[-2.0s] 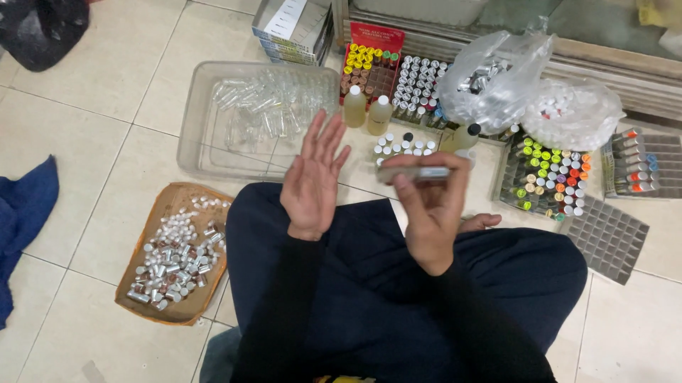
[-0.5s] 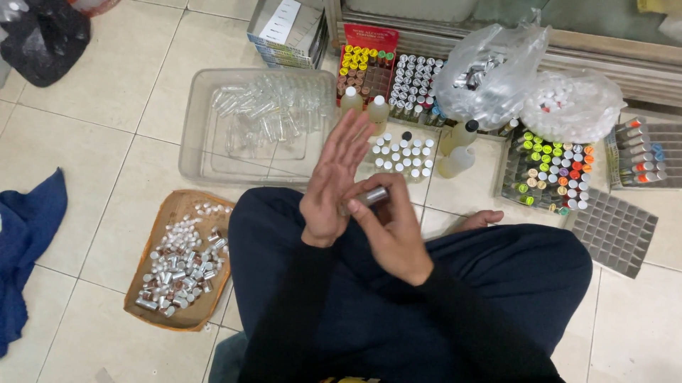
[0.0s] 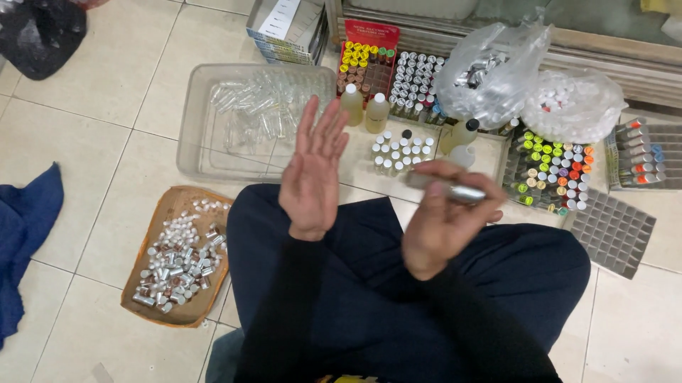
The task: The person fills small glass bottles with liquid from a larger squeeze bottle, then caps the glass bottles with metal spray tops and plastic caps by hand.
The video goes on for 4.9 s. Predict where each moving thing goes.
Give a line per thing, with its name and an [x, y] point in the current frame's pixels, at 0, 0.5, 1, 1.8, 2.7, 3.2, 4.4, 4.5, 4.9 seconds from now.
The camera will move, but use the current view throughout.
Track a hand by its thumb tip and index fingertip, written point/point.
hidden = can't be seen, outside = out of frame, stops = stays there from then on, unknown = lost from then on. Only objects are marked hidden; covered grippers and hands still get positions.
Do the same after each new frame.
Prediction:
small glass bottle with silver cap: [445, 188] [378, 191] [381, 197] [404, 180] [375, 184] [423, 192] [433, 180] [374, 198] [358, 201]
left hand: [296, 151]/[314, 97] [318, 162]/[343, 114] [314, 155]/[342, 98] [301, 157]/[320, 106] [315, 153]/[322, 101] [301, 153]/[316, 103] [297, 155]/[317, 110] [319, 156]/[340, 104] [329, 157]/[342, 108]
right hand: [438, 184]/[464, 175] [357, 196]/[376, 173] [355, 196]/[378, 182] [383, 180]/[410, 163] [359, 183]/[374, 160] [398, 183]/[425, 178] [420, 169]/[448, 161] [346, 201]/[363, 183] [337, 201]/[359, 188]

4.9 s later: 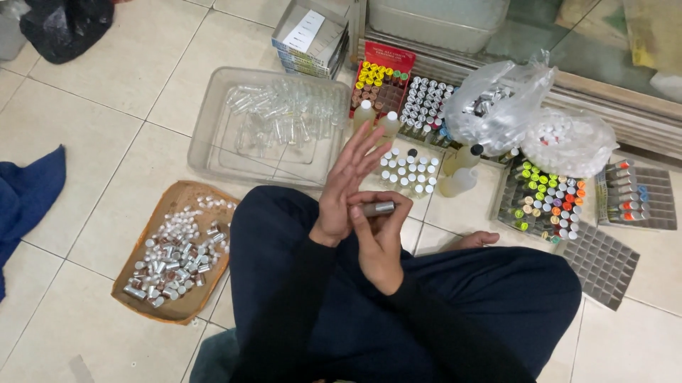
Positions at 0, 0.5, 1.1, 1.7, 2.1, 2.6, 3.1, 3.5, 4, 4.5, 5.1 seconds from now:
small glass bottle with silver cap: [373, 210] [404, 187] [439, 169] [443, 152] [420, 141] [417, 151] [413, 155] [412, 157] hidden hidden hidden
left hand: [354, 164]/[366, 120] [389, 215]/[395, 197] [359, 179]/[357, 195] [330, 162]/[318, 174] [329, 155]/[321, 145] [332, 150]/[323, 142] [332, 151]/[322, 143] [331, 152]/[321, 144] [296, 141]/[315, 160] [335, 129]/[346, 114] [336, 133]/[338, 120]
right hand: [353, 208]/[374, 197] [404, 177]/[403, 179] [441, 176]/[448, 157] [452, 151]/[458, 141] [426, 143]/[428, 130] [412, 153]/[413, 141] [405, 158]/[410, 150] [405, 157]/[407, 150] [435, 122]/[429, 129] [453, 120]/[447, 128] [490, 127]/[485, 132]

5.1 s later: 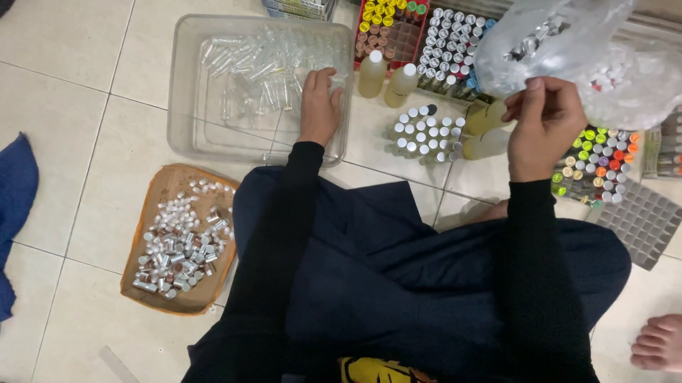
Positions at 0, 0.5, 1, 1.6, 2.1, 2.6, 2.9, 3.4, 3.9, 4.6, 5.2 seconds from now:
translucent plastic squeeze bottle: [486, 145] [486, 145] [486, 145] [486, 145] [488, 143] [493, 146] [497, 143] [599, 92] [536, 71] [517, 80] [520, 77]
small clear glass bottle: hidden [290, 111] [334, 146] [424, 143] [409, 118] [424, 87] [428, 89] [428, 99] [445, 130] stops
left hand: [336, 89]/[337, 72] [294, 106]/[292, 107] [351, 144]/[350, 133] [447, 152]/[440, 143] [424, 124]/[429, 115] [438, 91]/[442, 86] [444, 93]/[447, 88] [443, 105]/[447, 97] [455, 138]/[467, 124] [452, 140]/[461, 124] [452, 142]/[459, 128]
right hand: [537, 79]/[528, 86] [498, 169]/[513, 157] [476, 161]/[500, 150] [479, 172]/[506, 153] [476, 154]/[507, 141] [476, 151]/[500, 141] [481, 148]/[503, 139] [578, 112]/[618, 103] [485, 104]/[539, 52] [474, 114]/[513, 70] [473, 114]/[511, 73]

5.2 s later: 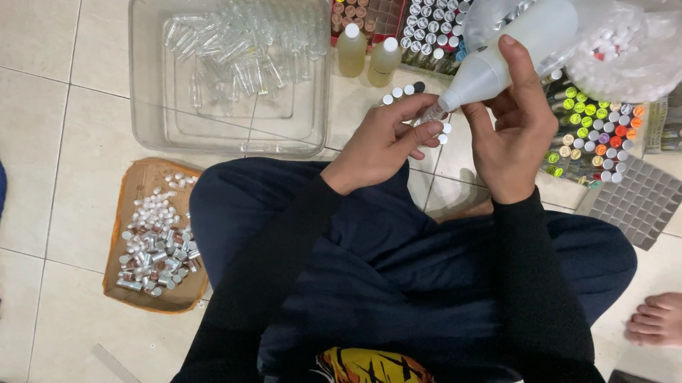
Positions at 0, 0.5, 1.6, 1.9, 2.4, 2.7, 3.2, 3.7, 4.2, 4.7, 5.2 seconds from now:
translucent plastic squeeze bottle: [514, 50] [517, 51] [519, 51] [518, 51] [599, 66] [551, 113] [483, 131] [473, 130] [445, 157] [404, 195] [340, 255]
small clear glass bottle: [430, 115] [430, 115] [430, 114] [431, 114] [422, 105] [411, 101] [414, 115] [419, 127] [414, 134] [327, 159] [215, 197]
left hand: [438, 127]/[446, 110] [438, 127]/[446, 106] [438, 127]/[446, 104] [438, 128]/[445, 100] [433, 116]/[442, 96] [425, 109]/[433, 99] [429, 122]/[431, 102] [434, 138]/[436, 115] [426, 145]/[428, 118] [245, 182]/[229, 146] [178, 194]/[181, 190]
right hand: [461, 94]/[503, 45] [466, 93]/[505, 45] [467, 93]/[508, 46] [466, 93]/[509, 45] [594, 75]/[592, 72] [549, 124]/[558, 113] [478, 141]/[485, 114] [472, 147]/[492, 114] [407, 164]/[408, 121] [320, 177]/[333, 170] [216, 212]/[225, 204]

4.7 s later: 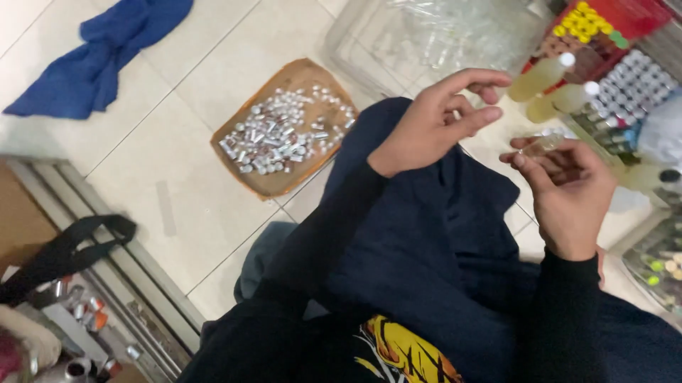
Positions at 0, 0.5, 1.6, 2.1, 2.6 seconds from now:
translucent plastic squeeze bottle: [576, 213] [546, 214] hidden hidden hidden
small clear glass bottle: [539, 146] [446, 113] [557, 145] [631, 180] [640, 180]
small white plastic bottle top: hidden hidden [415, 52] [644, 138] [661, 158]
left hand: [495, 115]/[510, 82] [323, 102]/[328, 101] [426, 55]/[415, 53] [649, 142]/[632, 136] [660, 161]/[667, 152]
right hand: [513, 156]/[538, 157] [426, 126]/[451, 123] [530, 155]/[546, 150] [608, 187]/[633, 173] [624, 186]/[647, 175]

